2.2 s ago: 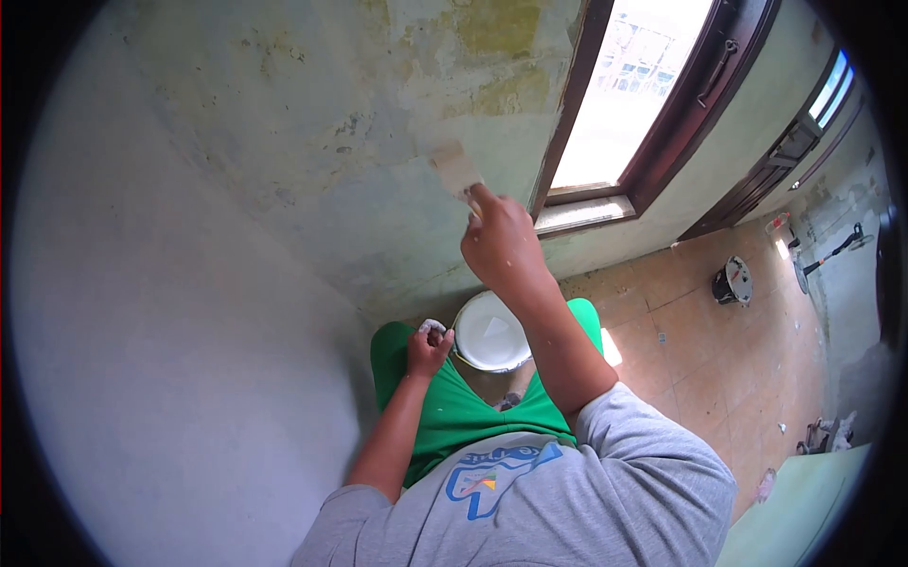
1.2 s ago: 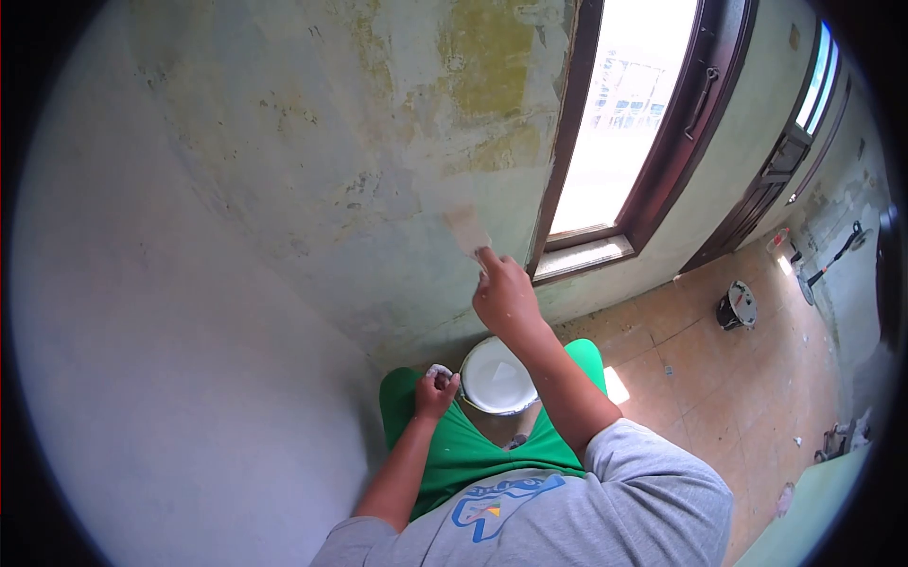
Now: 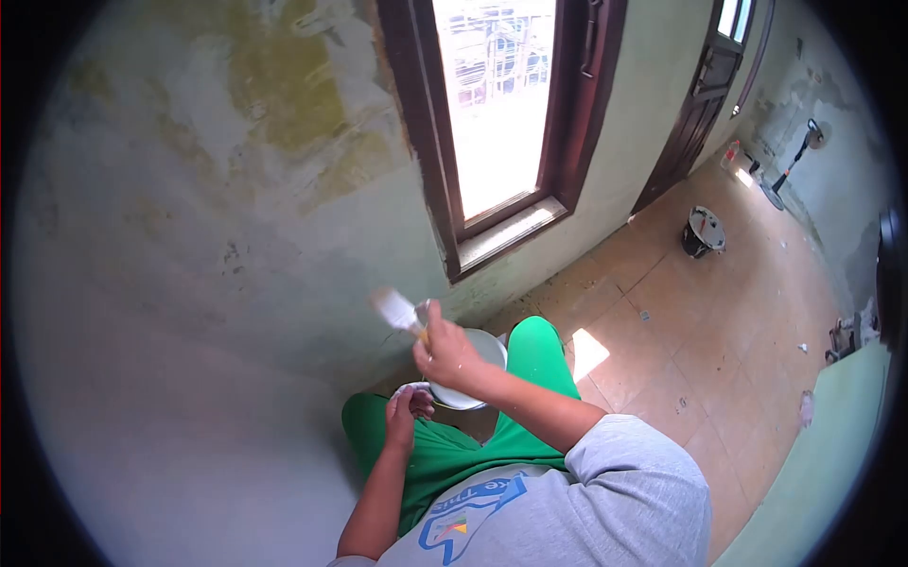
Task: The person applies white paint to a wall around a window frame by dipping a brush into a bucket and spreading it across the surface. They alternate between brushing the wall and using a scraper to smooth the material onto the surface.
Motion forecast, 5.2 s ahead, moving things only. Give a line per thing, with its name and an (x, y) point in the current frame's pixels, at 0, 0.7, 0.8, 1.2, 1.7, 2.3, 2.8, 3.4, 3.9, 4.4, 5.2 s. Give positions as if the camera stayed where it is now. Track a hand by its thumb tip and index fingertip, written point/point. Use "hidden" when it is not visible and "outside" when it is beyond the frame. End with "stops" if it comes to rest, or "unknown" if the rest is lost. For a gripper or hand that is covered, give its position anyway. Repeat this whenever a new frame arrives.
paintbrush with orange-red handle: (406, 318) (364, 343) (340, 334) (293, 282) (312, 325) (298, 279) (297, 277) (301, 288) (302, 290) (315, 268) (323, 295)
left hand: (408, 387)/(425, 392) (368, 345)/(380, 348) (349, 337)/(358, 342) (307, 292)/(310, 303) (326, 329)/(323, 337) (310, 292)/(308, 301) (311, 292)/(308, 303) (315, 299)/(310, 309) (313, 300)/(312, 310) (329, 282)/(323, 291) (334, 308)/(327, 315)
right hand: (422, 340)/(428, 307) (449, 374)/(459, 343) (461, 368)/(470, 338) (470, 358)/(475, 332) (473, 368)/(477, 345) (478, 369)/(480, 352) (476, 370)/(477, 354) (474, 374)/(475, 359) stops

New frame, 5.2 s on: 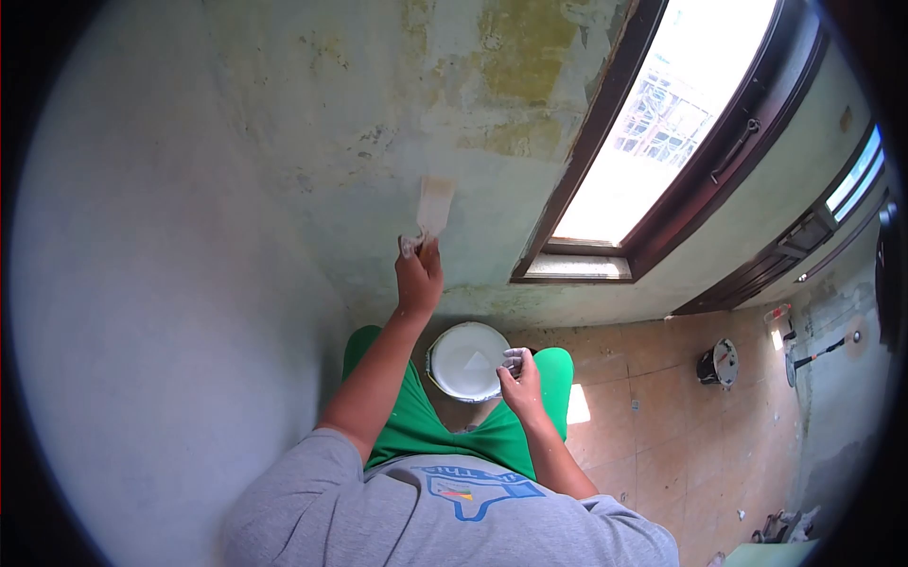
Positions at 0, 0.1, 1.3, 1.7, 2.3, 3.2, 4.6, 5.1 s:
paintbrush with orange-red handle: (431, 224) (411, 227) (457, 338) (466, 338) (477, 373) (482, 364) (430, 279) (380, 201)
left hand: (434, 240)/(423, 243) (417, 246)/(407, 250) (450, 340)/(453, 348) (462, 338)/(464, 346) (442, 336)/(442, 345) (437, 334)/(439, 342) (436, 290)/(428, 301) (386, 219)/(386, 236)
right hand: (500, 368)/(508, 355) (497, 368)/(504, 355) (446, 362)/(444, 372) (464, 348)/(462, 355) (483, 375)/(484, 380) (495, 368)/(495, 374) (501, 369)/(511, 360) (494, 372)/(503, 362)

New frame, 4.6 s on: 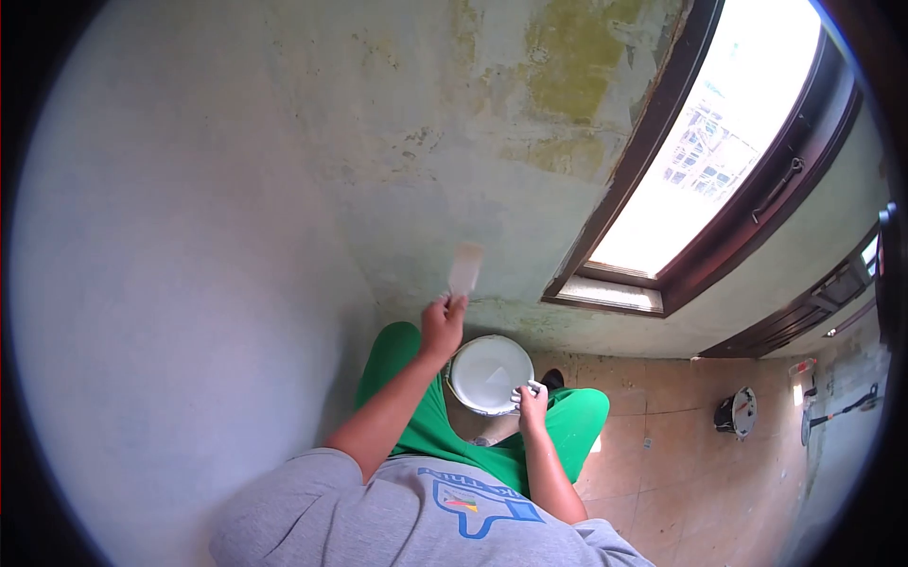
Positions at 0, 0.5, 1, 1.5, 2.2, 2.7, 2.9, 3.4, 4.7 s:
paintbrush with orange-red handle: (460, 285) (419, 201) (422, 196) (428, 201) (446, 198) (468, 205) (469, 238) (468, 296) (534, 320)
left hand: (464, 297)/(455, 307) (423, 220)/(422, 236) (425, 216)/(422, 229) (432, 223)/(431, 234) (450, 217)/(449, 230) (470, 223)/(469, 235) (473, 252)/(471, 265) (475, 311)/(468, 312) (381, 192)/(340, 150)
right hand: (518, 385)/(530, 379) (510, 387)/(521, 380) (511, 388)/(522, 382) (510, 389)/(520, 382) (512, 389)/(523, 382) (515, 389)/(526, 383) (515, 387)/(522, 380) (464, 318)/(454, 322) (529, 331)/(524, 327)

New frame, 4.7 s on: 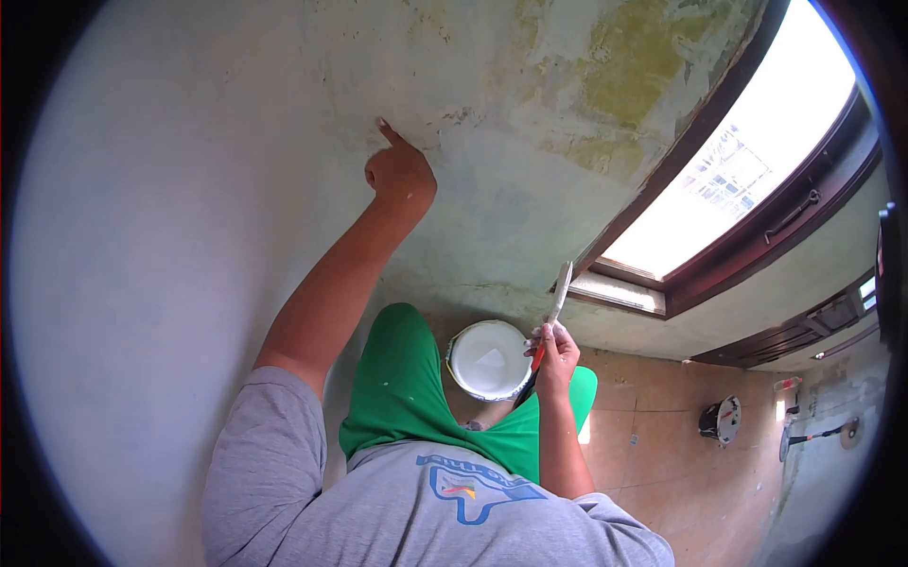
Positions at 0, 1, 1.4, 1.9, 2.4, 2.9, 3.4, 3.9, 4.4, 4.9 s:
paintbrush with orange-red handle: (553, 315) (544, 233) (530, 224) (558, 250) (528, 328) (495, 360) (479, 374) (481, 371) (525, 345) (495, 318)
left hand: (410, 169)/(369, 121) (413, 298)/(437, 302) (413, 299)/(438, 302) (411, 298)/(436, 302) (405, 301)/(433, 304) (410, 316)/(443, 312) (389, 325)/(415, 321) (390, 319)/(422, 313) (413, 321)/(458, 326) (390, 324)/(397, 340)
right hand: (548, 325)/(542, 320) (538, 264)/(548, 243) (523, 254)/(532, 233) (555, 274)/(561, 259) (529, 343)/(536, 327) (502, 358)/(504, 355) (481, 367)/(482, 364) (482, 370)/(485, 365) (539, 347)/(536, 351) (495, 331)/(491, 327)

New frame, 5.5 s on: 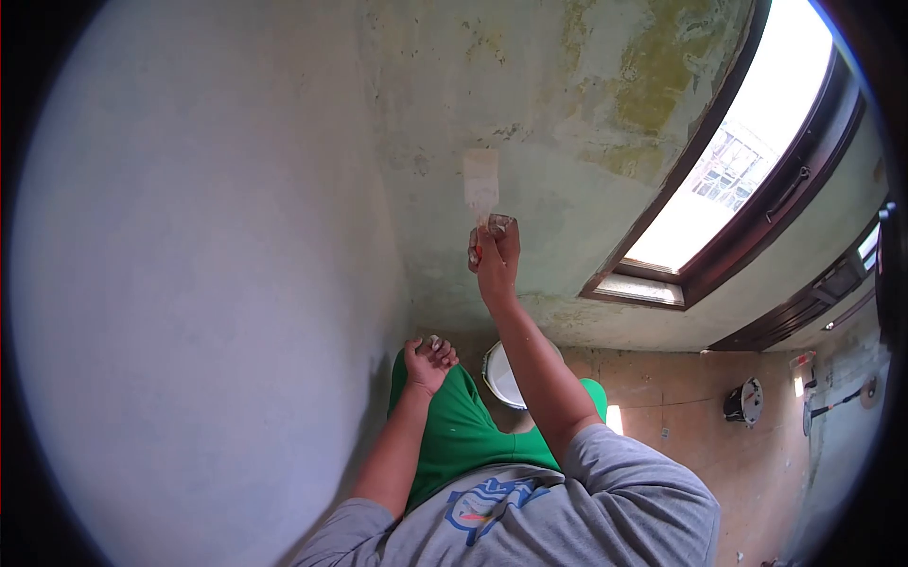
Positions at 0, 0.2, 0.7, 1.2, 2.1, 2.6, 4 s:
paintbrush with orange-red handle: (481, 203) (480, 192) (484, 196) (481, 211) (484, 225) (484, 202) (515, 189)
right hand: (483, 226)/(486, 226) (479, 214)/(482, 214) (482, 217)/(486, 217) (480, 226)/(483, 227) (486, 260)/(490, 257) (473, 237)/(478, 214) (514, 227)/(519, 211)

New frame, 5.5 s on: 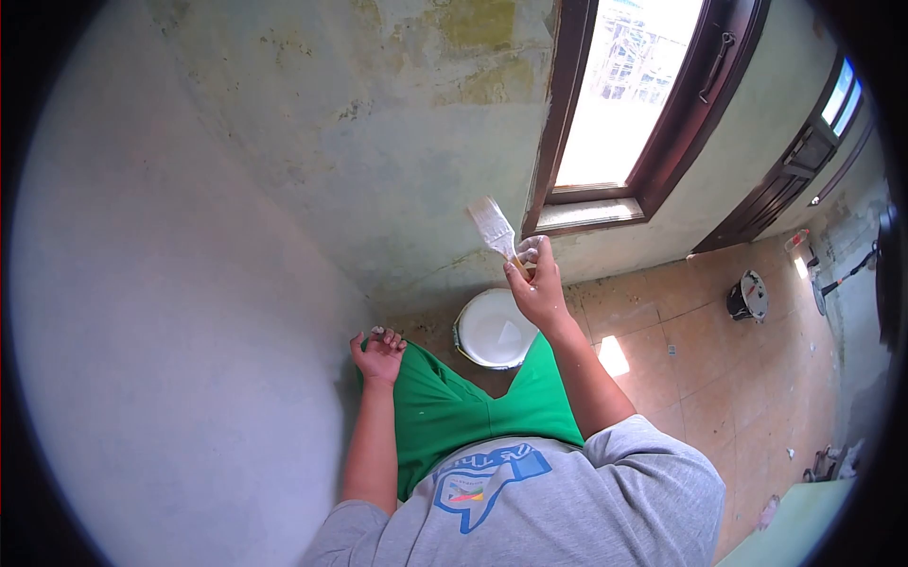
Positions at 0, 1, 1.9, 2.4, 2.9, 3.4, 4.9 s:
paintbrush with orange-red handle: (502, 242) (466, 238) (315, 166) (329, 205) (320, 202) (330, 205) (489, 339)
left hand: (359, 330)/(378, 335) (356, 331)/(376, 335) (349, 337)/(364, 341) (350, 337)/(365, 340) (349, 339)/(365, 342) (350, 332)/(366, 334) (366, 314)/(392, 308)
right hand: (511, 264)/(526, 250) (481, 260)/(493, 246) (335, 170)/(337, 161) (347, 208)/(352, 205) (321, 220)/(324, 224) (331, 224)/(336, 227) (491, 334)/(497, 333)

